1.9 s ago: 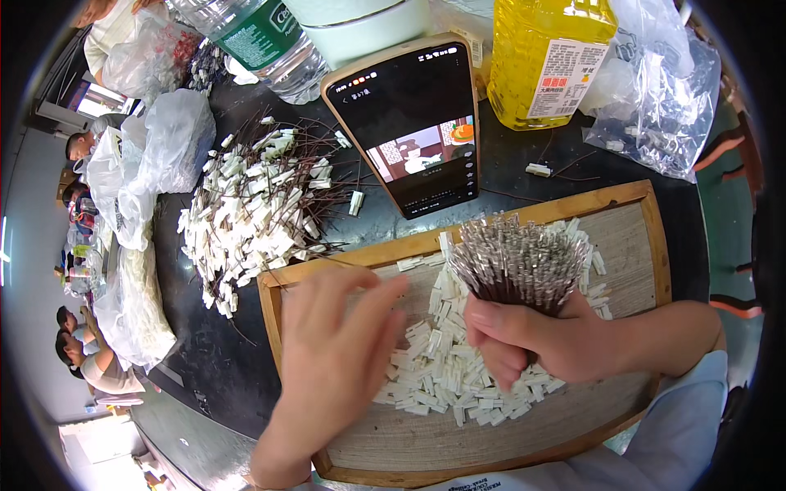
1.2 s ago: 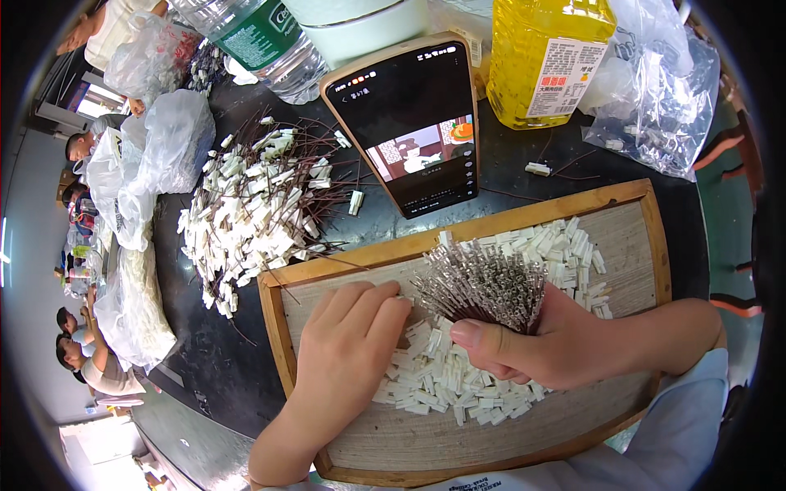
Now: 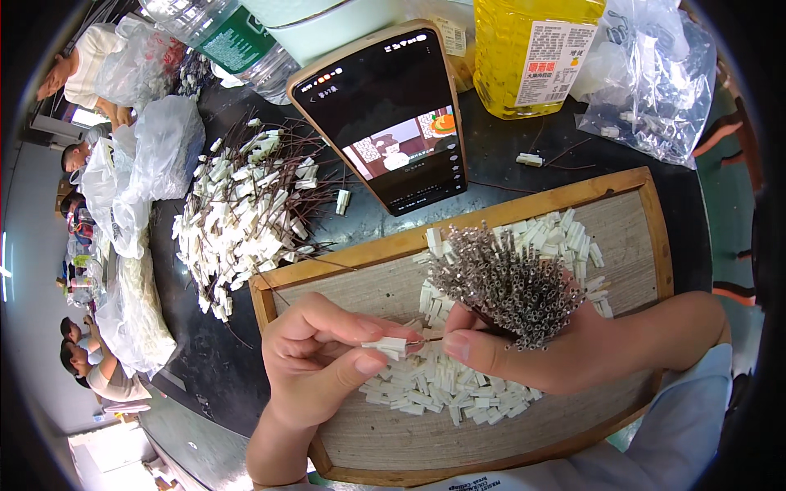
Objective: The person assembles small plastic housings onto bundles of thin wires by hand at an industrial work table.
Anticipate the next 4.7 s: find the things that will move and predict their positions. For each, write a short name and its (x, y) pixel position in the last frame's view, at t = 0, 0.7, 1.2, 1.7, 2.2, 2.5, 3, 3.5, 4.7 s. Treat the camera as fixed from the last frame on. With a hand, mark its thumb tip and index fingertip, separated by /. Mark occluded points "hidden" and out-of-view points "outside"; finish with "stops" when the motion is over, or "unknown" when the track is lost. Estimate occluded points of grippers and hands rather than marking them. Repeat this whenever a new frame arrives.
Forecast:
bundle of brown wires with metal terminals: (506, 286) (488, 268) (490, 280) (493, 279) (491, 284) (484, 283) (487, 272) (501, 277) (486, 316)
small white plastic housing: (387, 347) (354, 277) (336, 237) stops
small white plastic housing: hidden hidden hidden (377, 329) (407, 339) (371, 325) hidden hidden hidden
left hand: (379, 358)/(365, 336) (304, 300)/(295, 278) (400, 335)/(405, 312) (375, 336)/(361, 313) (394, 345)/(392, 324) (354, 331)/(350, 306) (398, 331)/(407, 309) (396, 318)/(397, 292) (417, 356)/(419, 333)
right hand: (454, 356)/(452, 341) (449, 316)/(440, 307) (453, 339)/(439, 322) (452, 340)/(443, 324) (453, 353)/(445, 331) (443, 345)/(437, 326) (453, 330)/(440, 309) (449, 341)/(453, 331) (452, 353)/(451, 349)

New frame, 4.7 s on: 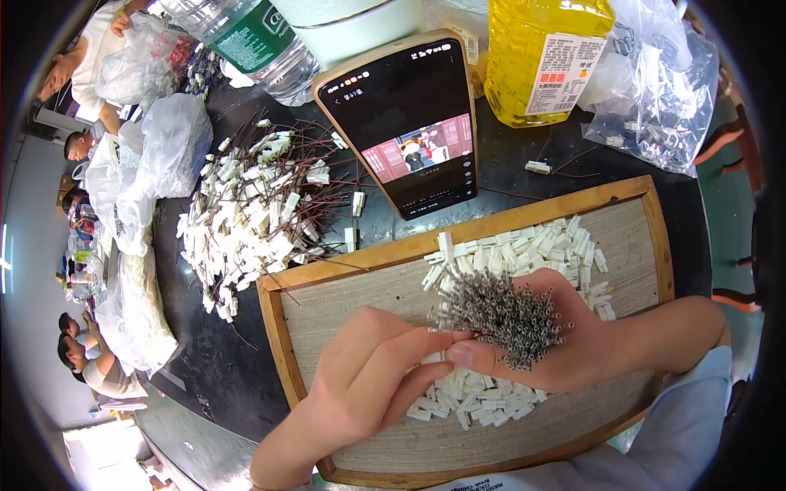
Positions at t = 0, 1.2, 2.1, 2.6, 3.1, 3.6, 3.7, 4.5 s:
bundle of brown wires with metal terminals: (501, 317) (520, 282) (508, 306) (502, 264) (500, 272) (505, 281) (506, 281) (507, 261)
small white plastic housing: hidden (409, 332) (431, 343) hidden hidden hidden hidden hidden
left hand: (431, 357)/(436, 333) (412, 353)/(407, 314) (430, 355)/(431, 326) (302, 285)/(278, 249) (409, 321)/(416, 298) (390, 334)/(388, 301) (389, 335)/(387, 302) (399, 337)/(385, 311)
right hand: (469, 353)/(466, 349) (472, 343)/(472, 321) (477, 361)/(460, 314) (470, 321)/(461, 302) (467, 330)/(455, 304) (470, 345)/(461, 313) (470, 345)/(461, 313) (472, 326)/(461, 307)

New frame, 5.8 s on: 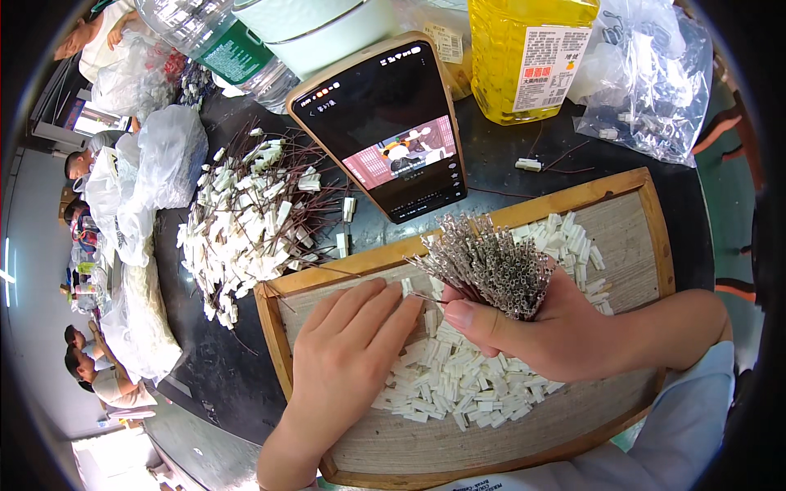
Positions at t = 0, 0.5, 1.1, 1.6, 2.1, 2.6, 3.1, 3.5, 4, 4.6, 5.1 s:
bundle of brown wires with metal terminals: (486, 268) (496, 285) (482, 324) (466, 334) (492, 269) (505, 282) (511, 289) (494, 290) (489, 278) (501, 285) (499, 295)
small white plastic housing: hidden (372, 327) (419, 364) (410, 362) hidden hidden hidden hidden hidden hidden hidden
small white plastic housing: hidden hidden hidden hidden hidden (391, 329) (391, 344) (357, 329) hidden hidden hidden
small white plastic housing: hidden hidden hidden hidden hidden hidden hidden hidden hidden (395, 328) (420, 350)
left hand: (400, 334)/(410, 303) (385, 339)/(377, 305) (416, 378)/(416, 351) (421, 371)/(415, 349) (403, 359)/(419, 329) (392, 343)/(384, 322) (380, 357)/(366, 335) (339, 343)/(327, 324) (408, 340)/(420, 306) (403, 340)/(404, 310) (410, 353)/(424, 322)
right hand: (453, 318)/(444, 301) (456, 343)/(443, 314) (454, 368)/(442, 346) (447, 373)/(437, 347) (457, 322)/(451, 309) (455, 344)/(451, 335) (452, 352)/(443, 332) (448, 342)/(446, 336) (451, 332)/(443, 307) (455, 342)/(457, 330) (456, 348)/(449, 322)

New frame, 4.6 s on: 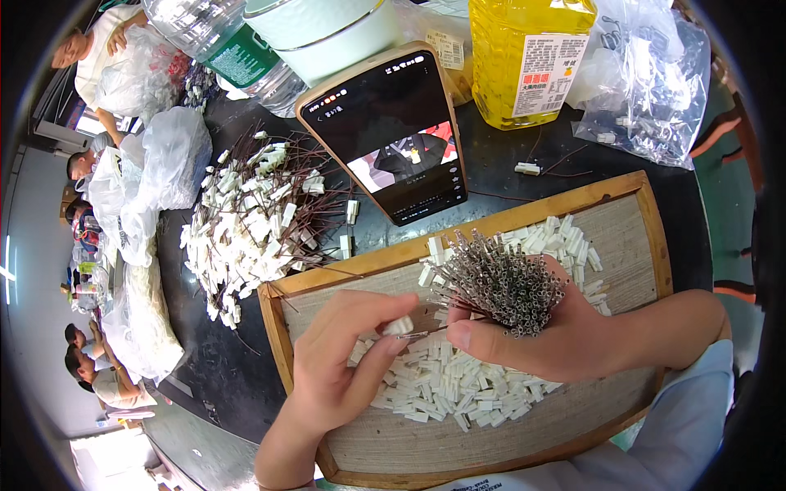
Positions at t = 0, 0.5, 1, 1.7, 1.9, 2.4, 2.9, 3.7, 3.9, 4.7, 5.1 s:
bundle of brown wires with metal terminals: (500, 285) (498, 294) (499, 278) (506, 254) (501, 253) (496, 261) (501, 293) (483, 311) (506, 281) (498, 254) (490, 270)
small white plastic housing: (397, 327) (422, 348) hidden hidden hidden hidden hidden hidden hidden hidden hidden
small white plastic housing: hidden hidden hidden hidden hidden hidden (377, 331) (415, 356) (368, 327) hidden hidden
left hand: (405, 338)/(406, 309) (411, 352)/(425, 320) (367, 333)/(368, 305) (413, 332)/(423, 288) (418, 330)/(433, 288) (400, 322)/(408, 296) (375, 340)/(356, 316) (407, 371)/(388, 352) (366, 344)/(338, 330) (288, 281)/(275, 251) (405, 327)/(416, 293)
right hand: (455, 339)/(457, 328) (456, 345)/(450, 320) (453, 335)/(453, 317) (466, 301)/(457, 290) (467, 301)/(458, 293) (460, 316)/(459, 313) (455, 351)/(444, 326) (452, 364)/(435, 335) (454, 332)/(448, 309) (458, 308)/(456, 295) (457, 322)/(449, 302)

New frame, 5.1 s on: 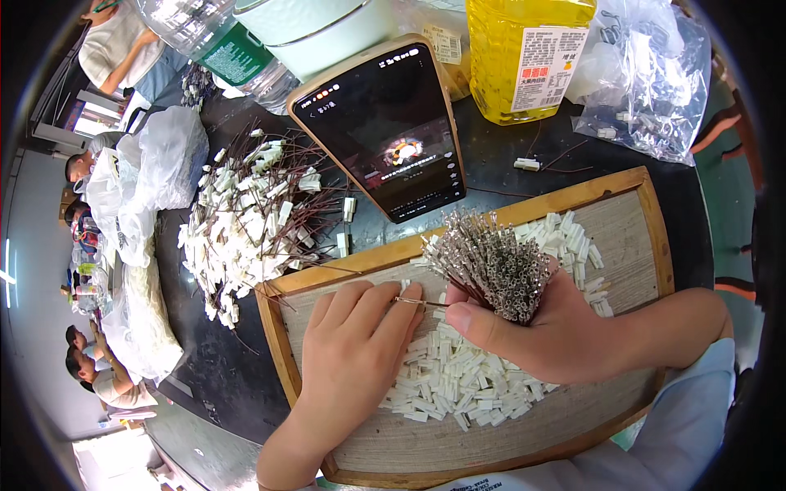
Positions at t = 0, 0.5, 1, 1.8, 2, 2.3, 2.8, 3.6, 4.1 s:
bundle of brown wires with metal terminals: (490, 268) (502, 281) (503, 290) (507, 249) (523, 243) (517, 251) (518, 254) (507, 305) (494, 313)
small white plastic housing: hidden (369, 324) (400, 336) hidden hidden hidden hidden hidden hidden
small white plastic housing: hidden hidden hidden hidden hidden hidden hidden (400, 357) (429, 357)
left hand: (404, 326)/(414, 290) (379, 347)/(357, 320) (391, 355)/(373, 327) (231, 283)/(212, 276) (394, 330)/(403, 292) (417, 303)/(434, 265) (405, 317)/(408, 293) (411, 369)/(407, 332) (423, 371)/(428, 337)
right hand: (457, 322)/(448, 301) (452, 341)/(448, 318) (453, 350)/(442, 323) (462, 292)/(465, 303) (471, 288)/(474, 297) (469, 294)/(461, 289) (466, 308)/(465, 307) (458, 358)/(442, 323) (460, 367)/(449, 332)

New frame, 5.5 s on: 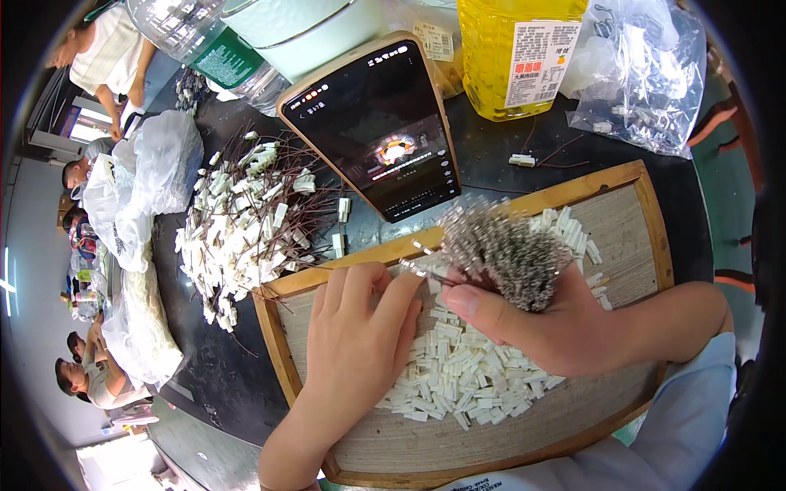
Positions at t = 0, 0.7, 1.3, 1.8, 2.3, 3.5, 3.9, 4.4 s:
bundle of brown wires with metal terminals: (501, 255) (510, 271) (505, 294) (487, 296) (502, 258) (501, 316) (494, 271) (493, 274)
small white plastic housing: hidden (396, 317) (404, 343) hidden hidden hidden hidden hidden
left hand: (406, 311)/(412, 280) (403, 334)/(390, 298) (399, 353)/(408, 324) (365, 344)/(368, 315) (418, 330)/(429, 299) (398, 356)/(397, 330) (251, 289)/(221, 259) (380, 351)/(383, 327)
right hand: (461, 308)/(443, 288) (456, 326)/(453, 310) (461, 352)/(447, 318) (446, 343)/(441, 319) (455, 309)/(450, 299) (457, 355)/(439, 330) (447, 321)/(440, 306) (451, 320)/(447, 309)

